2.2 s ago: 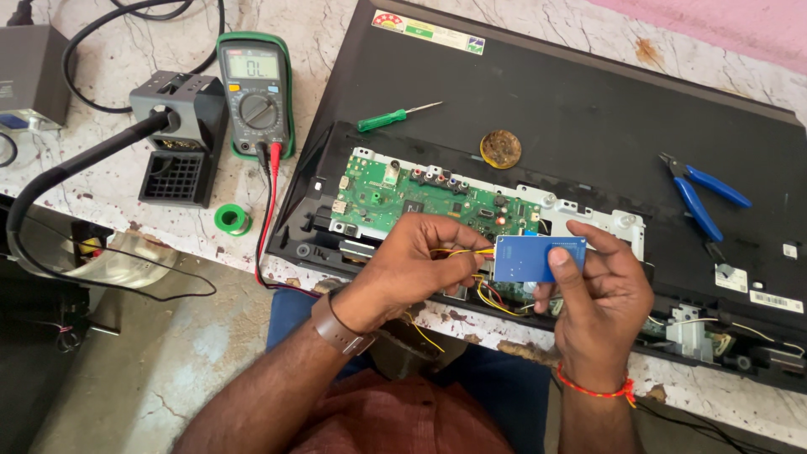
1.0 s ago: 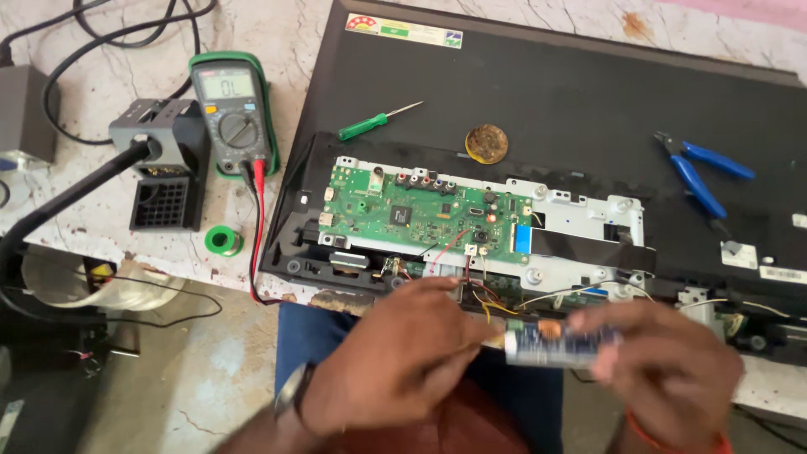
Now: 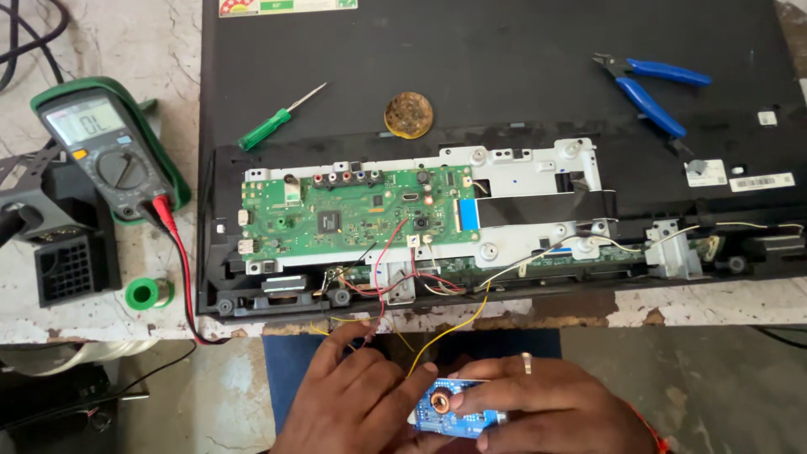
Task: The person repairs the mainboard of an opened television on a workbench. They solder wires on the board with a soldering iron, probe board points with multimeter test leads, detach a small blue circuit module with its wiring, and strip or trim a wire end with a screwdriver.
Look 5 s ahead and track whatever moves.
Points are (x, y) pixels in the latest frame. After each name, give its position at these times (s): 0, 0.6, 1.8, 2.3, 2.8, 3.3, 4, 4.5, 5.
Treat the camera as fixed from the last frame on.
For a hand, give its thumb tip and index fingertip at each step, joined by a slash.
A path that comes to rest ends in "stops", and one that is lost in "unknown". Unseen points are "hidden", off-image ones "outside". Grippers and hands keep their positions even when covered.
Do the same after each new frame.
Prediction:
small blue circuit module: (456, 409) (358, 425) (465, 390) (475, 337) (480, 329) (477, 333) (492, 321) stops
yellow and red wire harness with white connector: (421, 352) (413, 373) (344, 335) (410, 350) (415, 343) (417, 344) (428, 337) (404, 340) (399, 340)
left hand: (434, 426)/(424, 370) (345, 450)/(373, 370) (438, 399)/(435, 352) (429, 378)/(395, 322) (418, 370)/(395, 329) (425, 375)/(405, 340) (409, 354)/(406, 334) (376, 374)/(376, 342) (396, 380)/(391, 358)
right hand: outside/(495, 445) (518, 314)/(507, 308) (507, 404)/(500, 345) (518, 340)/(514, 301) (525, 327)/(522, 290) (523, 337)/(521, 298) (542, 320)/(545, 277) (543, 313)/(543, 284) (544, 315)/(545, 276)

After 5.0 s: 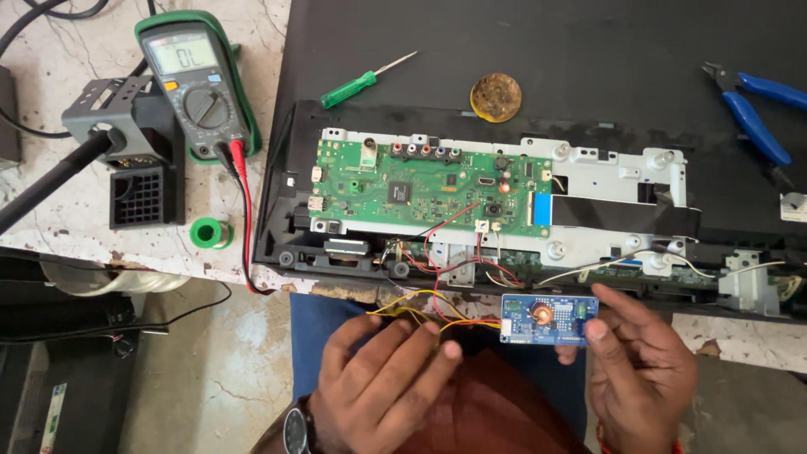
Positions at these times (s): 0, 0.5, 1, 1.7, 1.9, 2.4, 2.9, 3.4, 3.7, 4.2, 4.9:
small blue circuit module: (549, 319) (540, 332) (515, 352) (800, 189) (762, 168) (738, 173) (707, 179) stops
yellow and red wire harness with white connector: (456, 323) hidden hidden (456, 350) (420, 332) (417, 321) (432, 325) (430, 319) (425, 315) (417, 311) (412, 312)
green-handled screwdriver: (366, 79) (366, 79) (366, 79) (366, 79) (366, 79) (366, 79) (366, 79) (366, 79) (366, 79) (366, 79) (348, 75)
left hand: (445, 361)/(449, 339) (482, 349)/(479, 323) (453, 355)/(434, 345) (451, 353)/(472, 336) (427, 350)/(457, 335) (441, 367)/(462, 342) (437, 362)/(423, 355) (440, 345)/(454, 339) (441, 343)/(454, 341) (435, 343)/(441, 344) (422, 338)/(436, 334)
right hand: (595, 326)/(602, 287) (581, 343)/(589, 314) (521, 359)/(525, 331) outside (771, 177)/(804, 141) (499, 363)/(506, 320) (474, 354)/(486, 340) (464, 360)/(504, 302) (454, 358)/(492, 308) (507, 327)/(516, 301) (392, 75)/(387, 67)

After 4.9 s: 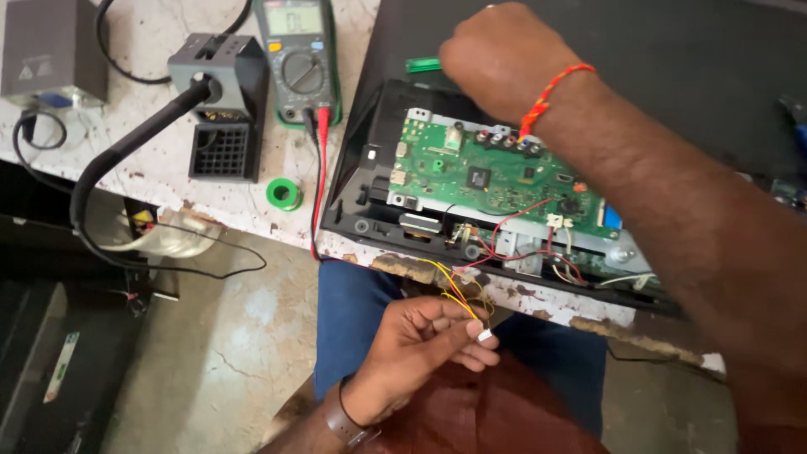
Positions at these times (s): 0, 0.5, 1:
green-handled screwdriver: (435, 64) (675, 310) (574, 349)
right hand: (474, 71)/(470, 62) (622, 312)/(636, 290) (534, 343)/(551, 331)

